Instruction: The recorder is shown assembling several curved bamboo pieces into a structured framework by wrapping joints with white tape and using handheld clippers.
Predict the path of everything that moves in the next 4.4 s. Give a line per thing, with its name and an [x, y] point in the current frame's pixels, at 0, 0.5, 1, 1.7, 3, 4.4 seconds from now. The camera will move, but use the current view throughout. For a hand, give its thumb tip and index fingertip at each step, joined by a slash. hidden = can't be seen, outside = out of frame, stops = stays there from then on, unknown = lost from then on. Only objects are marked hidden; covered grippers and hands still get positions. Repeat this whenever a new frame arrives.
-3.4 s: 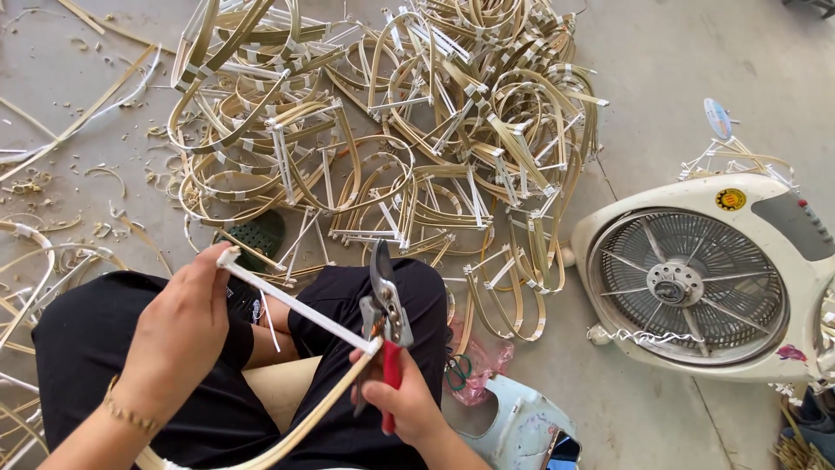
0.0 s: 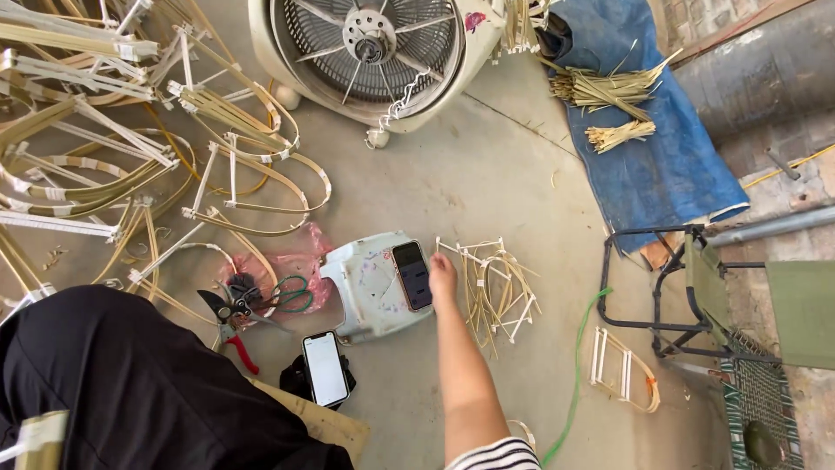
right hand: [430, 256]/[430, 252] [418, 261]/[422, 266] [210, 441]/[167, 397] outside outside outside

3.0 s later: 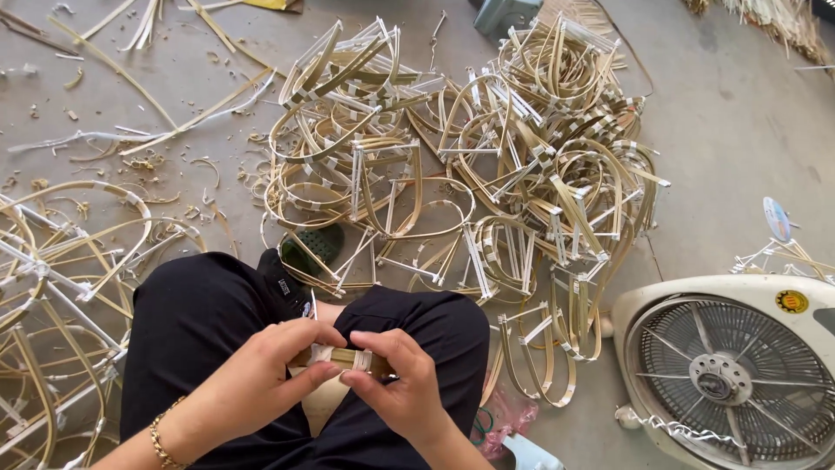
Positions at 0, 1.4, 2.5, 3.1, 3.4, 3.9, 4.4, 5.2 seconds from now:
U-shaped bamboo frame with white crossbar: [337, 358] [325, 383] [339, 314] [354, 364] [327, 362] [324, 352] [357, 335] [348, 368]
left hand: [331, 368]/[340, 340] [309, 382]/[293, 403] [290, 307]/[303, 321] [339, 355]/[320, 378] [323, 333]/[328, 353] [308, 324]/[310, 345] [329, 433]/[329, 416] [278, 303]/[282, 306]
right hand: [344, 375]/[355, 341] [339, 376]/[344, 391] [385, 343]/[379, 342] [359, 381]/[360, 369] [330, 376]/[336, 337] [342, 358]/[344, 334] [409, 321]/[399, 304] [387, 396]/[392, 379]

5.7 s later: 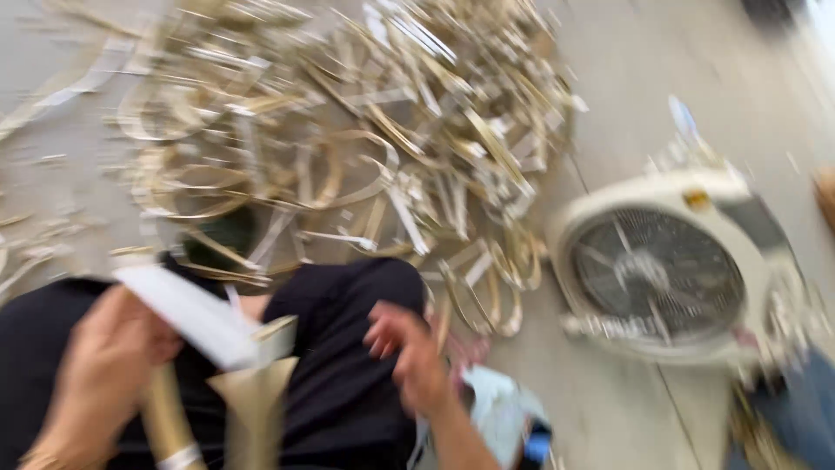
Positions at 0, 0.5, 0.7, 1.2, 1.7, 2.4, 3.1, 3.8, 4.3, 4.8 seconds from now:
U-shaped bamboo frame with white crossbar: [209, 366] [111, 361] [133, 369] [180, 373] [192, 418] [288, 401] [287, 405] [332, 403] [196, 388] [261, 428]
red-handled pruning shears: hidden [398, 337] [408, 336] [441, 338] [486, 341] [384, 362] [362, 370] [363, 381] [337, 317] [316, 322]
left hand: [149, 302]/[168, 304] [134, 319]/[135, 328] [160, 362]/[158, 374] [234, 330]/[250, 347] [254, 339]/[278, 318] [270, 363]/[287, 347] [270, 369]/[284, 350] [315, 361]/[327, 366] [148, 285]/[149, 254] [280, 377]/[287, 382]
right hand: [404, 351]/[379, 312] [412, 370]/[428, 343] [408, 354]/[421, 344] [433, 339]/[419, 344] [483, 327]/[489, 305] [398, 437]/[370, 392] [364, 446]/[354, 409] [370, 434]/[361, 378] [311, 363]/[316, 324] [301, 375]/[296, 329]

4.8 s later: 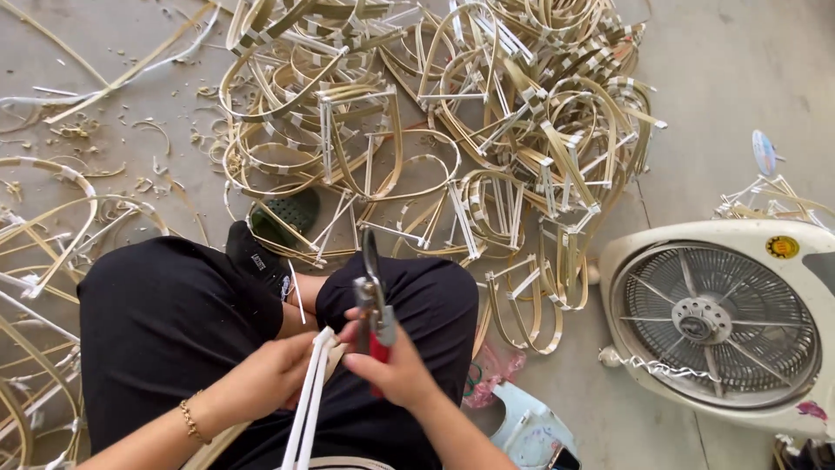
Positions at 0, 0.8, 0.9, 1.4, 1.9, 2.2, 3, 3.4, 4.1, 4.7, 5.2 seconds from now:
U-shaped bamboo frame with white crossbar: [303, 402] [335, 397] [337, 398] [335, 393] [349, 398] [360, 403] [337, 323] [407, 290] [417, 256] [306, 313] [348, 302]
red-handled pruning shears: [373, 313] [414, 354] [376, 390] [418, 347] [404, 385] [405, 384] [395, 425] [386, 418] stops
small dark gray sanding pad: hidden hidden hidden hidden hidden hidden hidden hidden hidden [425, 350] [447, 303]
left hand: [327, 358]/[330, 364] [330, 357]/[319, 372] [332, 361]/[328, 366] [332, 354]/[320, 369] [344, 355]/[340, 389] [354, 361]/[352, 388] [286, 224]/[302, 216] [326, 302]/[324, 230] [316, 311]/[309, 266] [275, 360]/[290, 343] [320, 341]/[338, 321]
right hand: [350, 360]/[351, 316] [402, 413]/[402, 377] [397, 417]/[396, 380] [404, 403]/[408, 374] [413, 452]/[398, 365] [414, 443]/[402, 363] [414, 456]/[427, 391] [428, 322]/[418, 302] [436, 327]/[432, 302] [429, 343]/[440, 342] [449, 296]/[461, 261]

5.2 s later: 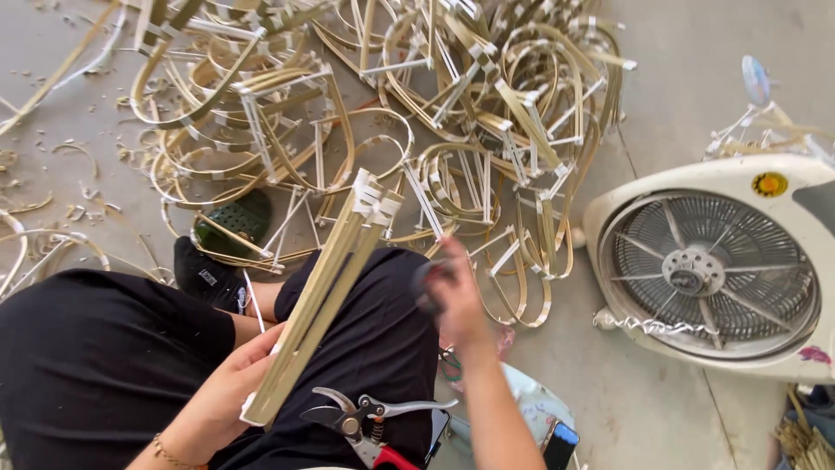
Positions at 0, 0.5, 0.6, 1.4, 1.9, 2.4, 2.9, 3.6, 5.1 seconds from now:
U-shaped bamboo frame with white crossbar: [320, 300] [339, 303] [349, 311] [277, 224] [364, 315] [359, 312] [366, 316] [367, 368] hidden
small dark gray sanding pad: [429, 287] [321, 299] [318, 301] [345, 346] [317, 323] [345, 269] [345, 278] [349, 321] hidden
left hand: [291, 346]/[313, 321] [288, 359]/[308, 328] [280, 358]/[302, 328] [189, 291]/[165, 245] [297, 364]/[314, 336] [289, 376]/[305, 334] [299, 369]/[310, 340] [234, 342]/[202, 304] outside
right hand: [430, 280]/[440, 242] [309, 295]/[340, 246] [307, 304]/[337, 248] [329, 337]/[322, 299] [288, 330]/[298, 309] [334, 265]/[356, 235] [330, 280]/[364, 252] [333, 312]/[329, 293] [437, 240]/[443, 234]

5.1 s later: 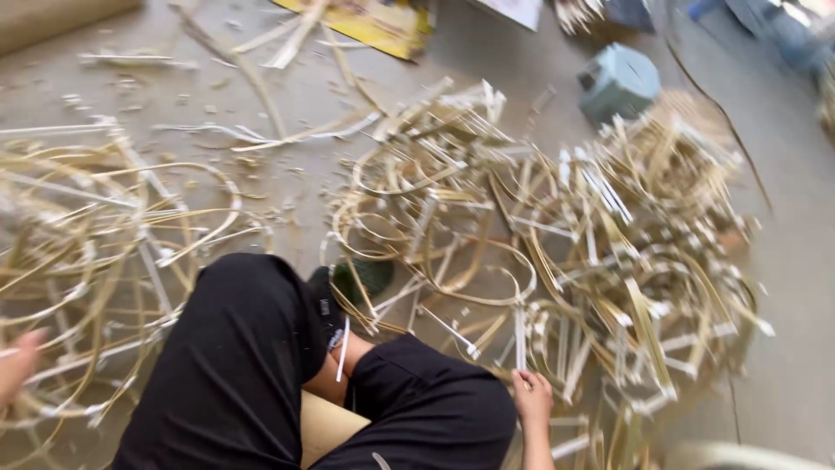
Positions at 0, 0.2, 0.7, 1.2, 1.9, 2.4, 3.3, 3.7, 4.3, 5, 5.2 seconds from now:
U-shaped bamboo frame with white crossbar: [535, 342] [537, 335] [512, 355] [428, 347] [423, 318] [336, 388] [284, 373] [315, 369] [328, 377] [357, 337] [363, 356]
left hand: [70, 339]/[52, 307] [128, 342]/[102, 310] [299, 354]/[304, 323] [351, 323]/[356, 303] [309, 388]/[319, 312] [343, 377]/[369, 334] [269, 329]/[273, 321] [311, 304]/[335, 320] [328, 332]/[344, 345] [287, 380]/[302, 385] [293, 439]/[309, 428]
right hand: [513, 374]/[520, 371] [509, 359]/[513, 358] [603, 382]/[603, 372] outside/[511, 406] [477, 373]/[466, 346] [425, 387]/[421, 372] [342, 361]/[347, 342] [409, 363]/[398, 342] [401, 385]/[407, 347] [473, 359]/[448, 332] [482, 368]/[446, 340]

